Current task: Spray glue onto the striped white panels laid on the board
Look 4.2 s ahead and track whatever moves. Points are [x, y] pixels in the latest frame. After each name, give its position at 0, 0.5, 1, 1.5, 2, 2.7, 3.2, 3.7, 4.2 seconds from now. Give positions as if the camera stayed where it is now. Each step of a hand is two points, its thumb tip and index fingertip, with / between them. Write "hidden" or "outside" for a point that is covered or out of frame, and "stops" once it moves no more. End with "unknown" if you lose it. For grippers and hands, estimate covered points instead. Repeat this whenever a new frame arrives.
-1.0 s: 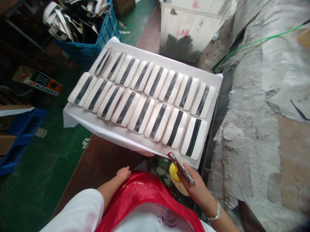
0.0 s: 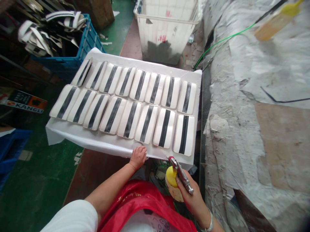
metal glue spray gun with yellow-lidded jar: [176, 180] [176, 166] [177, 150] [181, 149] [183, 148] [176, 155] [172, 166] [170, 166] [168, 184]
left hand: [145, 154]/[147, 150] [147, 141]/[149, 141] [148, 140]/[152, 136] [147, 140]/[151, 136] [147, 140]/[151, 136] [146, 140]/[149, 138] [144, 141]/[148, 140] stops
right hand: [177, 178]/[174, 169] [177, 165]/[176, 158] [177, 149]/[176, 143] [182, 146]/[181, 140] [184, 144]/[184, 141] [176, 153]/[175, 148] [172, 164]/[170, 157] [170, 165]/[170, 157] [168, 184]/[167, 174]

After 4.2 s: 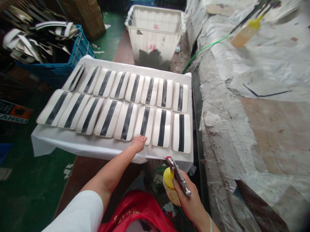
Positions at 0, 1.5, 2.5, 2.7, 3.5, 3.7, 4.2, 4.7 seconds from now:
metal glue spray gun with yellow-lidded jar: [173, 180] [178, 200] [185, 198] [188, 196] [190, 170] [190, 163] [191, 147] [188, 143]
left hand: [142, 142]/[146, 141] [141, 142]/[146, 140] [143, 144]/[145, 141] [140, 160]/[139, 162] [110, 182]/[116, 179] [110, 181]/[116, 177] [113, 183]/[118, 179] [118, 188]/[121, 184]
right hand: [173, 179]/[171, 170] [177, 199]/[174, 189] [185, 197]/[182, 187] [188, 195]/[185, 185] [191, 167]/[188, 162] [190, 160]/[188, 155] [191, 143]/[189, 140] [188, 140]/[184, 138]

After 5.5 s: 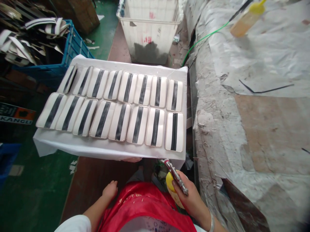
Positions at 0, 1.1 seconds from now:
left hand: [115, 187]/[117, 183] [119, 195]/[120, 190]

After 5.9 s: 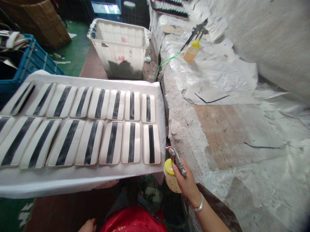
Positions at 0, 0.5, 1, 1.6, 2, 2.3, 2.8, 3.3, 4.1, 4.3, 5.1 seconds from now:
metal glue spray gun with yellow-lidded jar: [173, 168] [176, 179] [177, 195] [180, 212] [180, 221] [177, 224] [167, 224] [180, 224] [164, 214] [163, 207] [160, 179]
right hand: [173, 164]/[172, 160] [176, 175]/[174, 169] [177, 190]/[174, 184] [179, 207]/[176, 199] [179, 216]/[176, 207] [175, 220]/[171, 211] [166, 222]/[162, 214] [178, 220]/[175, 211] [163, 212]/[160, 203] [161, 204]/[158, 197] [159, 176]/[157, 170]

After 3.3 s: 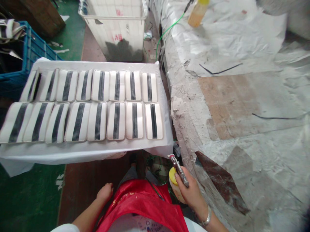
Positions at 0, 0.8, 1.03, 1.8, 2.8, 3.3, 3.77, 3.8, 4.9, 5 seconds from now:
metal glue spray gun with yellow-lidded jar: [177, 177] [163, 168] [162, 164] [159, 143] [157, 155] [158, 151] [159, 143] [159, 143] [170, 170] [172, 172]
left hand: [112, 188]/[112, 189] [110, 189]/[111, 189] [109, 189]/[110, 190] [107, 184]/[109, 184] [106, 187]/[107, 186] [107, 186]/[108, 186] [107, 186]/[108, 186] [107, 186]/[108, 186] [107, 184]/[107, 185] [108, 184]/[108, 185]
right hand: [176, 174]/[174, 169] [162, 167]/[160, 162] [160, 161]/[158, 157] [158, 140]/[157, 136] [157, 152]/[156, 149] [158, 149]/[156, 145] [159, 140]/[158, 136] [159, 140]/[158, 137] [169, 168]/[168, 161] [170, 170]/[170, 164]

